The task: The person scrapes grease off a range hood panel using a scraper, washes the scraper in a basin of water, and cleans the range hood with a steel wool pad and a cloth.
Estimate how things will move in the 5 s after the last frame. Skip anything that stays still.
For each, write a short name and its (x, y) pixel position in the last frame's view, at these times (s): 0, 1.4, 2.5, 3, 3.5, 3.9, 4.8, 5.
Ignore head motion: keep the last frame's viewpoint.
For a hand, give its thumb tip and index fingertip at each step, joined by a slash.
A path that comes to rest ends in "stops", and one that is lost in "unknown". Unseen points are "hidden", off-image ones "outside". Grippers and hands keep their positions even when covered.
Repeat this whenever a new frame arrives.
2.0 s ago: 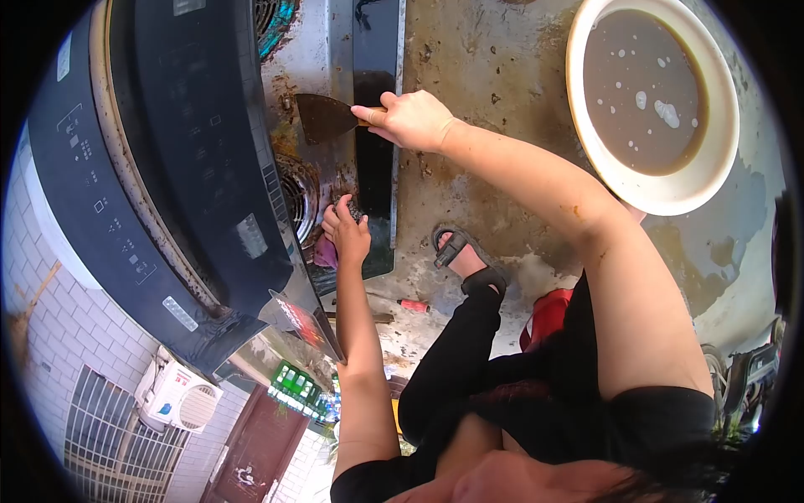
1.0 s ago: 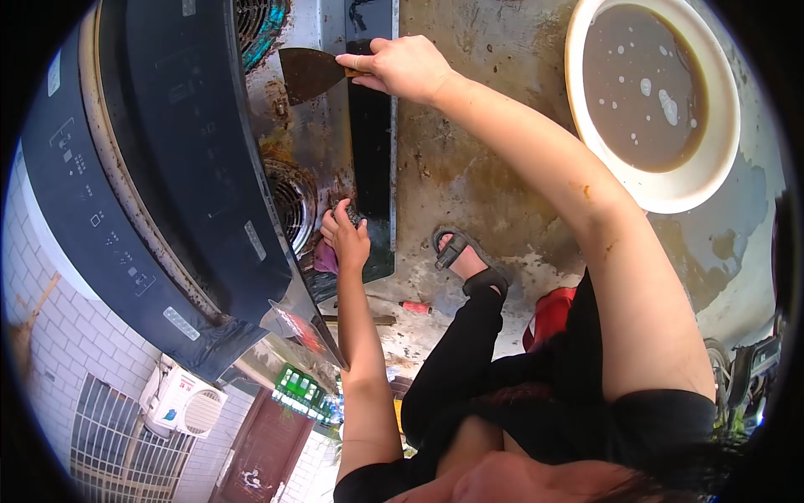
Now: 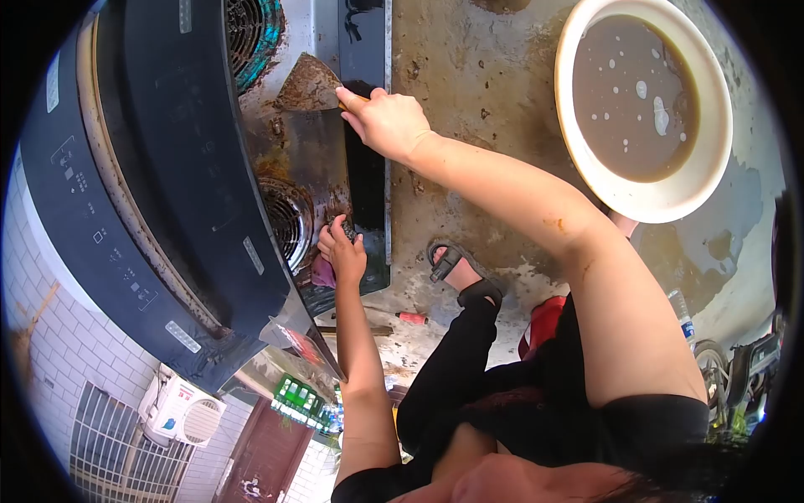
metal scraper with wooden handle: (324, 91) (331, 159) (321, 158) (321, 155) (317, 155) (314, 154) (306, 146) (317, 144)
left hand: (357, 237)/(341, 216) (314, 163)/(322, 156) (306, 160)/(312, 151) (304, 158)/(312, 148) (302, 161)/(310, 144) (299, 159)/(308, 140) (301, 150)/(311, 130) (307, 152)/(317, 132)
right hand: (346, 115)/(339, 91) (374, 177)/(358, 152) (358, 174)/(345, 150) (356, 173)/(346, 148) (356, 169)/(343, 146) (347, 169)/(340, 149) (345, 166)/(340, 151) (351, 173)/(350, 154)

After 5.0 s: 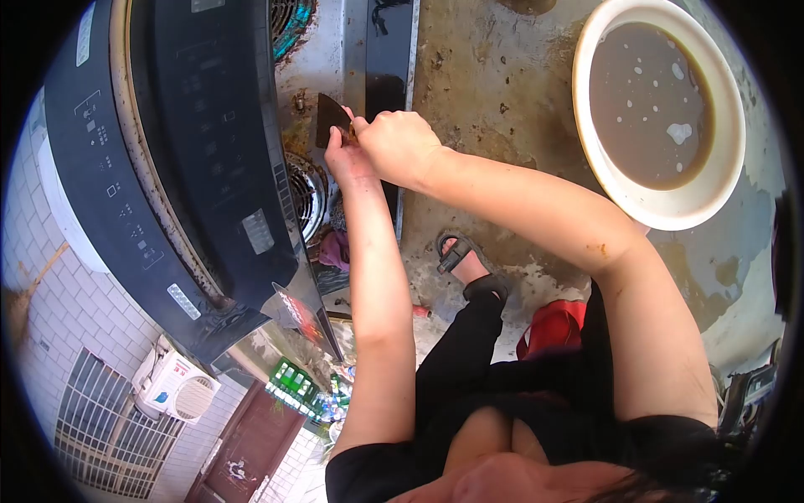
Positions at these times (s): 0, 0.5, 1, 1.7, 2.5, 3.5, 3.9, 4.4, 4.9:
metal scraper with wooden handle: (338, 121) (336, 125) (327, 133) (322, 132) (310, 134) (326, 110) (318, 102) (316, 104) (308, 158)
left hand: (327, 129)/(339, 112) (330, 135)/(341, 118) (323, 142)/(335, 126) (307, 128)/(318, 111) (304, 121)/(314, 111) (313, 111)/(329, 108) (307, 100)/(321, 99) (293, 90)/(320, 77) (305, 142)/(314, 130)
right hand: (369, 149)/(370, 132) (364, 148)/(371, 143) (360, 162)/(361, 147) (353, 150)/(347, 130) (315, 157)/(328, 150) (337, 127)/(327, 152) (329, 114)/(316, 136) (331, 124)/(332, 109) (319, 182)/(316, 155)

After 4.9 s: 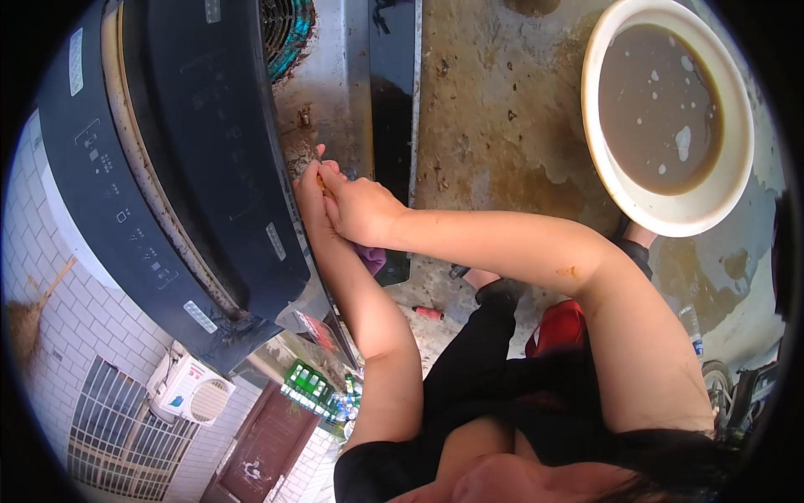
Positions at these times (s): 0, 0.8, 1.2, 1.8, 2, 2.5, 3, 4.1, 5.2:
metal scraper with wooden handle: (317, 176) (311, 155) (308, 161) (303, 166) (301, 155) (299, 162) (304, 176) (306, 148) (295, 150)
left hand: (313, 159)/(321, 145) (317, 148)/(321, 137) (314, 155)/(319, 148) (308, 153)/(316, 143) (304, 142)/(314, 133) (310, 154)/(320, 148) (315, 167)/(322, 160) (315, 141)/(324, 133) (295, 142)/(301, 161)
right hand: (330, 202)/(325, 173) (328, 187)/(329, 162) (325, 190)/(324, 168) (312, 194)/(318, 178) (311, 192)/(317, 171) (315, 204)/(319, 167) (327, 222)/(328, 186) (333, 198)/(329, 154) (427, 169)/(419, 134)

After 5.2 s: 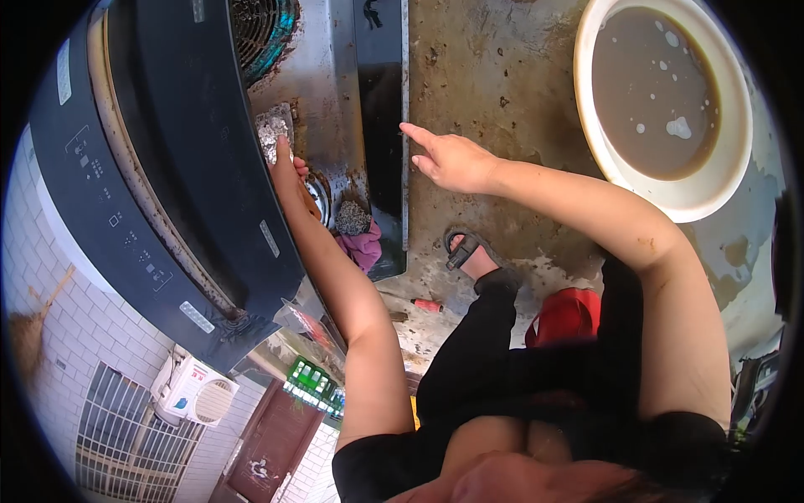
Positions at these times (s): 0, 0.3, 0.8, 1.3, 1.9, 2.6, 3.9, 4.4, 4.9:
metal scraper with wooden handle: (284, 146) (285, 147) (286, 134) (318, 197) (337, 183) (333, 173) (345, 156) (328, 108) (329, 109)
left hand: (283, 137)/(290, 156) (283, 139)/(293, 159) (286, 123)/(293, 149) (300, 174)/(312, 179) (324, 152)/(329, 160) (322, 150)/(332, 156) (320, 153)/(335, 135) (389, 238)/(346, 231) (391, 201)/(357, 180)
right hand: (417, 159)/(407, 124) (432, 153)/(423, 121) (437, 142)/(426, 106) (448, 141)/(441, 112) (450, 145)/(440, 117) (464, 140)/(455, 112) (387, 179)/(378, 154) (347, 98)/(355, 84) (343, 102)/(343, 89)

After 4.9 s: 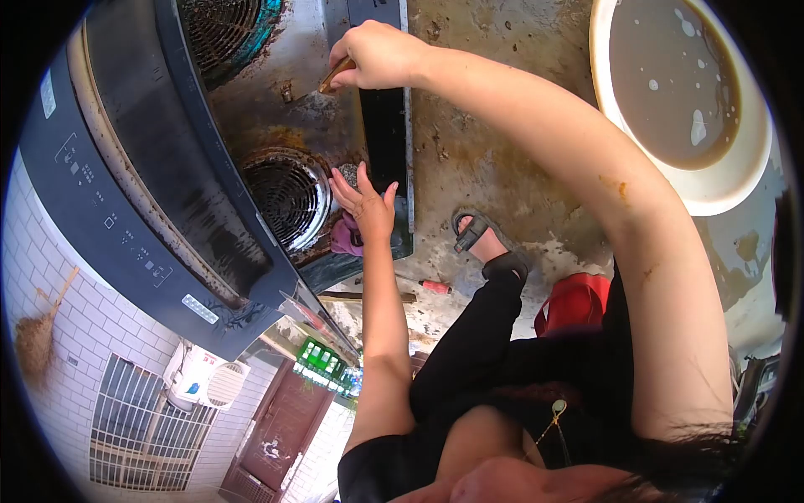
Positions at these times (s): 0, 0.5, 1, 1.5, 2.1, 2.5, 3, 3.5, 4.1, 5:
metal scraper with wooden handle: (322, 91) (320, 103) (302, 111) (295, 113) (281, 107) (286, 95) (288, 116) (301, 118) (307, 121) (277, 111)
left hand: (395, 184)/(359, 163) (401, 193)/(364, 167) (405, 193)/(362, 163) stops
right hand: (336, 83)/(337, 68) (341, 98)/(344, 80) (315, 99)/(322, 82) (306, 101)/(314, 87) (294, 96)/(297, 74) (297, 85)/(299, 63) (299, 96)/(303, 81) (315, 112)/(319, 92) (320, 107)/(334, 91) (277, 95)/(285, 77)

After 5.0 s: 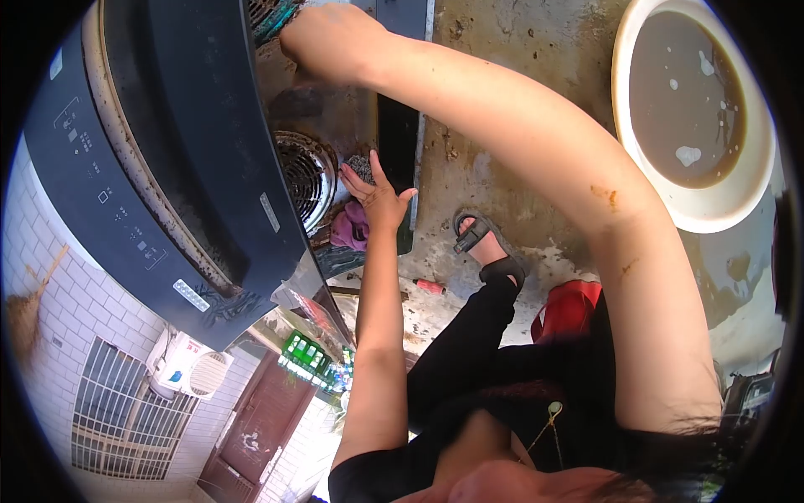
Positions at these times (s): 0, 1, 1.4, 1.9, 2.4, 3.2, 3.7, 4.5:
metal scraper with wooden handle: (297, 91) (346, 107) (346, 100) (336, 106) (282, 121) (301, 170) (318, 160) (305, 153)
left hand: (416, 189)/(368, 151) (417, 190)/(371, 151) (416, 187)/(370, 149) (417, 189)/(369, 152) (413, 188)/(371, 154) (289, 178)/(312, 158) (327, 155)/(337, 157) (314, 147)/(325, 147)
right hand: (298, 74)/(308, 56) (366, 100)/(363, 86) (363, 104)/(370, 87) (351, 102)/(358, 87) (314, 115)/(316, 106) (335, 195)/(317, 171) (368, 189)/(349, 164) (361, 191)/(340, 159)

